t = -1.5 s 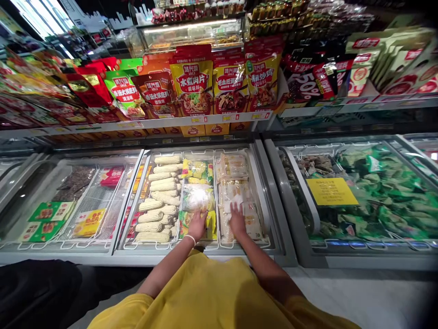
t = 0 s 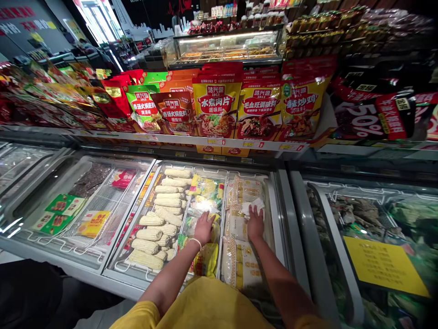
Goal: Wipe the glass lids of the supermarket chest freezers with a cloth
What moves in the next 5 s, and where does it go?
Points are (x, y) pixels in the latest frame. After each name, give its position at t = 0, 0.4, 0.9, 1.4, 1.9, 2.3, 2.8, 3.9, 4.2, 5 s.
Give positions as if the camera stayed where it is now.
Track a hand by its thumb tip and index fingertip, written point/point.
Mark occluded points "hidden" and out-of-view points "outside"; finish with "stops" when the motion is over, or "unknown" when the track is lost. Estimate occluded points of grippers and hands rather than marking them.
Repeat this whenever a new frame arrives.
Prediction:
white cloth: (253, 207) (254, 202) (254, 194) (254, 187) (256, 182) (234, 181) (220, 175) (219, 171) (189, 171) (223, 189)
left hand: (210, 229)/(215, 216) (212, 223)/(215, 211) (214, 225)/(213, 207) (217, 221)/(216, 201) (217, 221)/(216, 202) (217, 222)/(216, 201) (215, 222)/(215, 202) (183, 214)/(180, 196) stops
right hand: (250, 223)/(247, 206) (252, 218)/(248, 203) (252, 208)/(248, 194) (251, 199)/(248, 187) (253, 191)/(252, 180) (240, 190)/(235, 180) (225, 184)/(221, 175) (218, 180)/(218, 170) (195, 179)/(190, 171) (228, 201)/(219, 190)

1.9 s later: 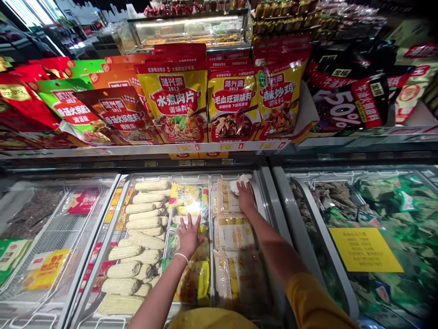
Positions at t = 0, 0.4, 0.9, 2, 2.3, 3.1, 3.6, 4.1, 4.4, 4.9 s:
white cloth: (240, 185) (216, 187) (200, 183) (198, 178) (164, 183) (205, 200) (196, 205) (172, 217) (191, 207) (193, 204)
left hand: (202, 240)/(199, 216) (203, 240)/(199, 216) (200, 241)/(198, 216) (161, 239)/(155, 217) stops
right hand: (238, 195)/(236, 184) (224, 197)/(217, 186) (207, 193)/(201, 182) (199, 189)/(197, 177) (171, 192)/(164, 182) (212, 213)/(201, 202) (206, 220)/(195, 208) (184, 229)/(174, 217) (195, 221)/(194, 204) (189, 218)/(191, 202)

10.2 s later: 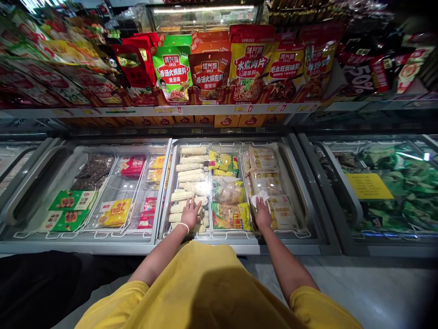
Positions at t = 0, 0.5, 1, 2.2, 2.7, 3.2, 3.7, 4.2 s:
white cloth: (259, 198) (245, 209) (219, 218) (251, 235) (244, 237) (232, 196) (207, 217) (218, 193)
left hand: (199, 218)/(201, 201) (199, 227)/(203, 210) (202, 231)/(203, 212) (218, 255)/(217, 243) (206, 246)/(206, 233) (190, 229)/(192, 217) (190, 219)/(190, 204) (189, 222)/(190, 205)
right hand: (257, 210)/(254, 196) (247, 225)/(241, 210) (227, 234)/(216, 221) (257, 245)/(247, 242) (249, 243)/(238, 242) (235, 205)/(227, 196) (215, 222)/(207, 215) (216, 201)/(216, 195)

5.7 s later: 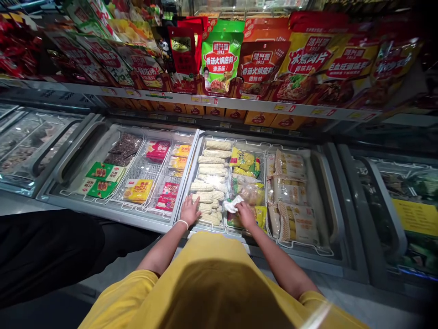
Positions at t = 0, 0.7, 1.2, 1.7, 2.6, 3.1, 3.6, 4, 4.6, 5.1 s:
white cloth: (233, 204) (237, 200) (251, 184) (249, 178) (221, 198) (230, 179) (229, 172) (239, 158) (221, 161) (219, 158)
left hand: (200, 213)/(199, 197) (200, 215)/(199, 198) (207, 206)/(206, 189) (208, 194)/(208, 178) (209, 195)/(211, 179) (209, 194)/(210, 178) (209, 182)/(210, 168) (210, 180)/(210, 164) (211, 177)/(209, 161) (205, 172)/(206, 158)
right hand: (239, 213)/(234, 209) (238, 209)/(235, 204) (251, 192)/(246, 188) (249, 187)/(245, 183) (226, 207)/(219, 199) (234, 188)/(227, 179) (233, 179)/(228, 173) (238, 168)/(234, 160) (230, 165)/(223, 158) (226, 163)/(218, 157)

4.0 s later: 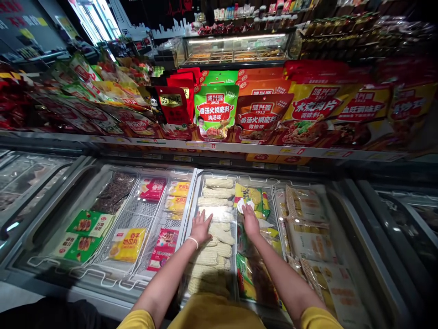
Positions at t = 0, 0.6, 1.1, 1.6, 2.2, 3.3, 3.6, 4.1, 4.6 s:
white cloth: (244, 206) (224, 209) (221, 205) (217, 194) (205, 184) (219, 181) (246, 199) (250, 231) (253, 267)
left hand: (212, 238)/(211, 214) (213, 234)/(210, 209) (205, 227)/(206, 206) (205, 226)/(203, 204) (205, 226)/(203, 204) (205, 225)/(203, 204) (202, 233)/(204, 213) (200, 275)/(203, 251) (197, 307)/(198, 284)
right hand: (245, 219)/(239, 207) (235, 215)/(225, 205) (230, 211)/(220, 204) (224, 203)/(215, 194) (211, 191)/(204, 186) (222, 191)/(216, 182) (245, 214)/(240, 200) (250, 252)/(244, 233) (263, 291)/(249, 267)

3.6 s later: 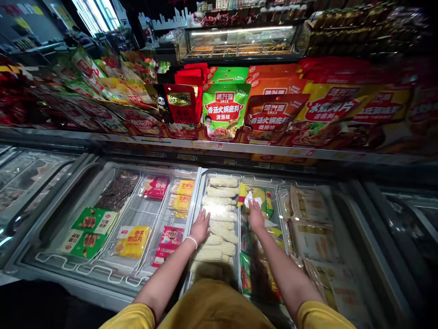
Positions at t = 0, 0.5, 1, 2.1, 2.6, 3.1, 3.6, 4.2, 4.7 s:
white cloth: (252, 199) (256, 232) (259, 267) (220, 281) (199, 264) (195, 255) (222, 245) (224, 232) (236, 225)
left hand: (208, 233)/(209, 213) (206, 274)/(209, 250) (204, 305)/(204, 282) (174, 279)/(183, 262) (175, 277)/(183, 258) (177, 276)/(184, 256) (178, 261)/(185, 247) (178, 241)/(187, 229) (181, 229)/(189, 218)
right hand: (250, 215)/(246, 200) (256, 253)/(249, 234) (269, 291)/(255, 267) (230, 302)/(218, 280) (211, 280)/(200, 264) (204, 272)/(193, 256) (221, 260)/(219, 242) (222, 249)/(220, 231) (232, 240)/(231, 222)

